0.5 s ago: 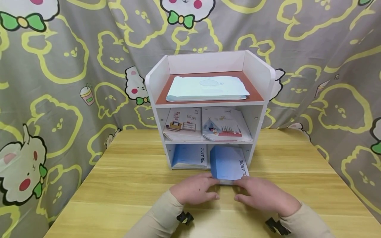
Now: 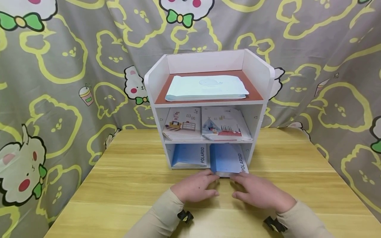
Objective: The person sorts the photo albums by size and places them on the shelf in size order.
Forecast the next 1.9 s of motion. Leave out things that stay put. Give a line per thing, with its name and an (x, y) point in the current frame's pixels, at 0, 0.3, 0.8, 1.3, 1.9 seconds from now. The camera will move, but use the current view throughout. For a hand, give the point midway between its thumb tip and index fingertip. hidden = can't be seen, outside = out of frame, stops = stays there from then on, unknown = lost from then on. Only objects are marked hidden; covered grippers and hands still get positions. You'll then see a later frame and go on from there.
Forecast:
right hand: (232, 187) (231, 186) (231, 183) (232, 178) (232, 175)

